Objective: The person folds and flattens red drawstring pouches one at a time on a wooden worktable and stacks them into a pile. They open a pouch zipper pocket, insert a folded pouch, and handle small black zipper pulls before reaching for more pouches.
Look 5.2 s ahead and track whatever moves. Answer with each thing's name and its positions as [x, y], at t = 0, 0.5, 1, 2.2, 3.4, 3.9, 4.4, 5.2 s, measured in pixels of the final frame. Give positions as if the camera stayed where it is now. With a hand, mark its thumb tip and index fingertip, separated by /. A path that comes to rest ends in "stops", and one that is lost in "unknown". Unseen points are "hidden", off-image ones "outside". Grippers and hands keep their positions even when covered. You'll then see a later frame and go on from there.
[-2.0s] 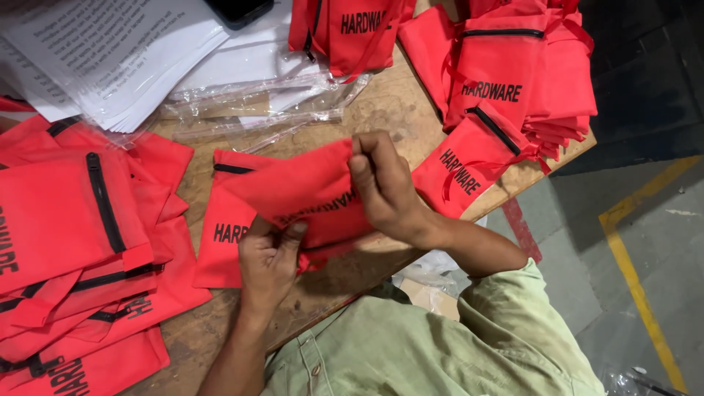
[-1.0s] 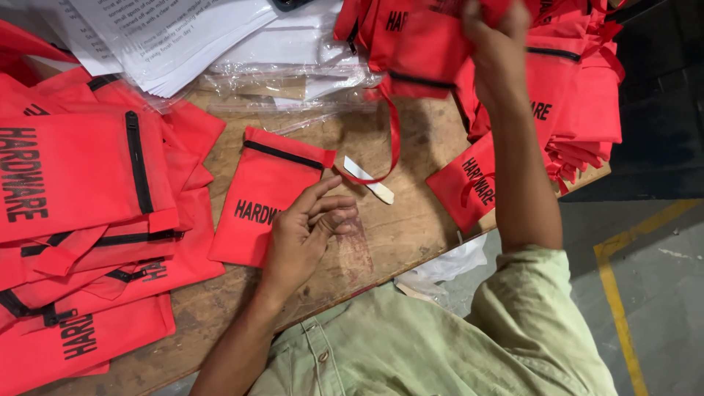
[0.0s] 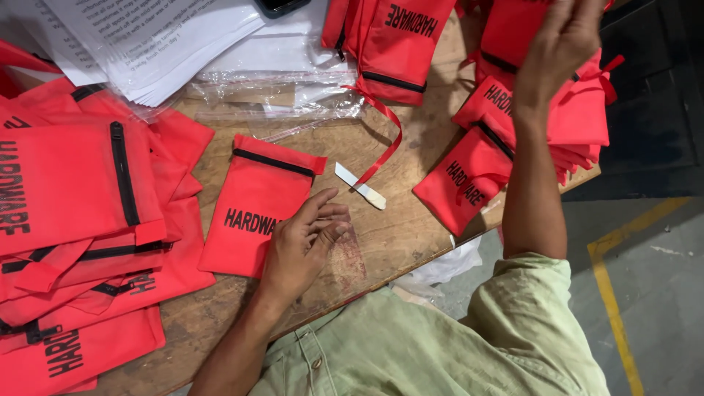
red HARDWARE pouch with ribbon: [517, 33] [350, 172] [363, 183] [362, 198] [351, 234] [354, 223] [323, 176] [378, 174]
left hand: [345, 225]/[334, 190] [335, 221]/[333, 207] [329, 220]/[332, 218] [328, 231]/[332, 214] [319, 226]/[322, 211] [327, 226]/[329, 224] [299, 220]/[294, 196] [315, 222]/[312, 200]
right hand: [557, 1]/[550, 15] [375, 171]/[370, 152] [376, 197]/[369, 179] [375, 201]/[366, 180] [357, 212]/[353, 198] [356, 165]/[355, 163] [340, 212]/[336, 197] [357, 219]/[351, 200]

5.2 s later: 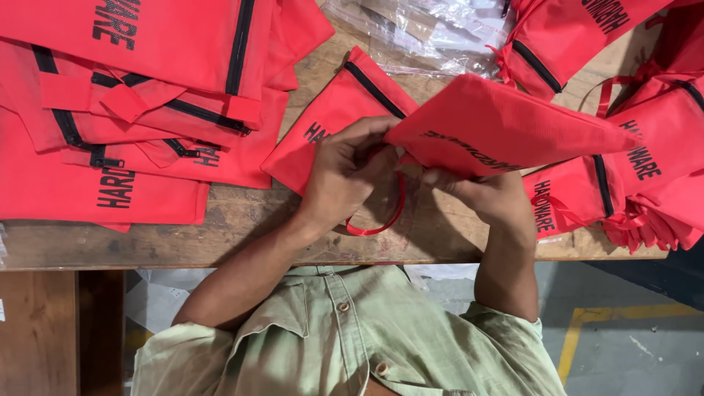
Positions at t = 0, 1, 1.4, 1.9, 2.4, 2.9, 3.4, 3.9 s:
red HARDWARE pouch with ribbon: [495, 132] [436, 52] [410, 65] [594, 121] [630, 175] [549, 170] [541, 158] [575, 161]
red HARDWARE pouch with ribbon: [569, 196] [569, 196] [569, 196] [569, 196] [569, 196] [579, 205] [589, 213] hidden
stack of red pouches: [662, 176] [662, 176] [662, 176] [662, 176] [662, 176] [662, 176] [662, 176] [649, 130]
left hand: [401, 154]/[409, 128] [407, 169]/[405, 141] [419, 171]/[416, 132] [436, 204]/[442, 171] [425, 193]/[430, 169] [529, 183]/[554, 122] [548, 172]/[550, 129] [583, 179]/[587, 120]
right hand: [439, 170]/[442, 148] [462, 147]/[474, 131] [445, 152]/[478, 124] [639, 172]/[634, 186] [690, 197]/[683, 194] [541, 190]/[577, 185] outside [681, 161]/[675, 168]

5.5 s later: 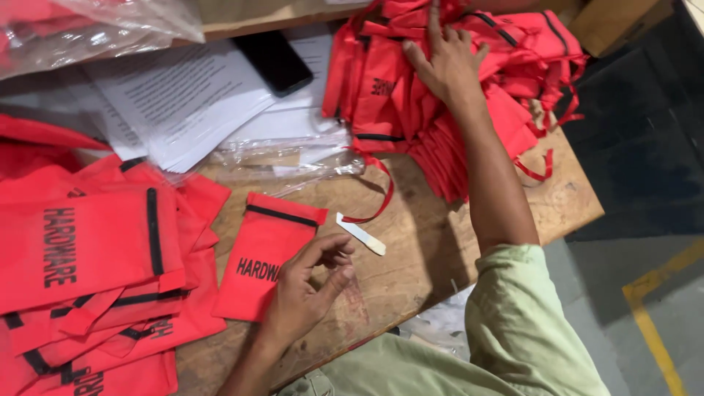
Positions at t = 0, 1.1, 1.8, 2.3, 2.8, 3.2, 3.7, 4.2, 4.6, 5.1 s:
red HARDWARE zipper pouch: [264, 259] [264, 259] [264, 259] [264, 259] [247, 271] [260, 246] [248, 246] [255, 319] [253, 347] [210, 375]

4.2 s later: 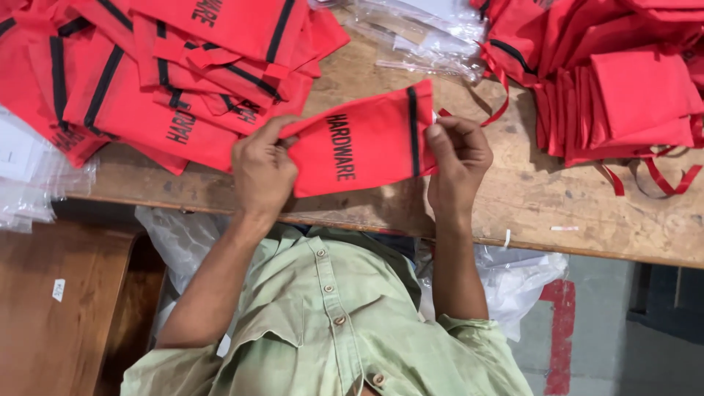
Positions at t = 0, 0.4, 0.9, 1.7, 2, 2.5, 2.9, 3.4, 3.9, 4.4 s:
red HARDWARE zipper pouch: [361, 141] [354, 154] [319, 148] [316, 167] [316, 168] [384, 136] [369, 134] [365, 142] [363, 151] [363, 150]
left hand: [280, 144]/[298, 115] [299, 124]/[296, 80] [377, 161]/[379, 137] [363, 192]/[368, 188] [356, 195]/[352, 183] [382, 182]/[375, 160] [379, 150]/[375, 141] [354, 131]/[350, 128] [356, 147]/[354, 142] [360, 151]/[355, 146]
right hand: [429, 132]/[437, 122] [418, 144]/[421, 121] [382, 167]/[394, 143] [377, 193]/[375, 184] [383, 182]/[385, 179] [437, 159]/[443, 149] [405, 185]/[394, 151] [379, 180]/[385, 159] [385, 186]/[382, 157] [358, 202]/[372, 155]

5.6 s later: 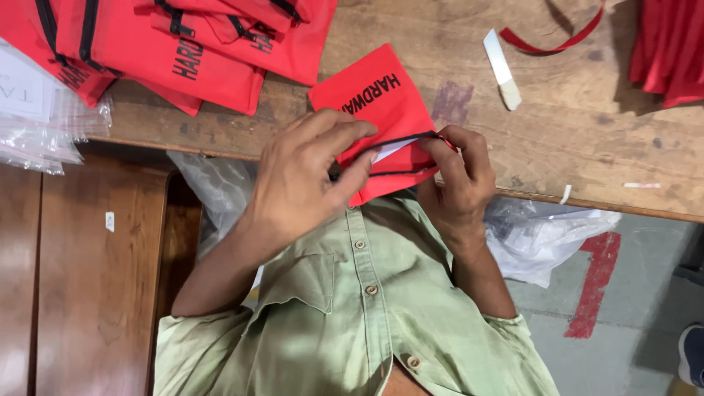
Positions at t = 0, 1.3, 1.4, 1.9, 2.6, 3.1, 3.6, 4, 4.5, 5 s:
red HARDWARE zipper pouch: [376, 119] [372, 137] [370, 142] [368, 142] [361, 137] [353, 140] [335, 139] [331, 138] stops
left hand: [371, 159]/[368, 127] [332, 154]/[334, 145] [331, 156]/[335, 147] [338, 168]/[334, 144] [321, 156]/[310, 131] [318, 157]/[306, 127] [302, 152]/[287, 110] [300, 152]/[283, 108] [294, 154]/[278, 109] [294, 155]/[282, 109]
right hand: [430, 157]/[427, 139] [405, 177]/[392, 159] [396, 185]/[381, 168] [377, 187]/[367, 171] [374, 182]/[361, 161] [385, 180]/[365, 136] [346, 193]/[353, 127] [353, 170]/[348, 121] [346, 163]/[340, 117] [345, 166]/[339, 112]

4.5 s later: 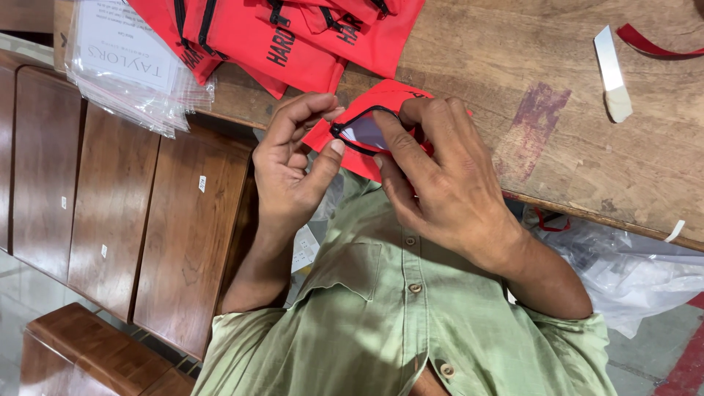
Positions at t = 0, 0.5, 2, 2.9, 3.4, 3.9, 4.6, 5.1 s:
red HARDWARE zipper pouch: [380, 126] [379, 127] [498, 62] [529, 41] stops
left hand: [338, 143]/[325, 99] [338, 144]/[329, 99] [438, 99]/[438, 88] [455, 76]/[455, 69] [437, 93]/[435, 89] [451, 92]/[446, 84] outside outside
right hand: [383, 160]/[376, 113] [382, 162]/[376, 107] [540, 115]/[555, 88] unknown

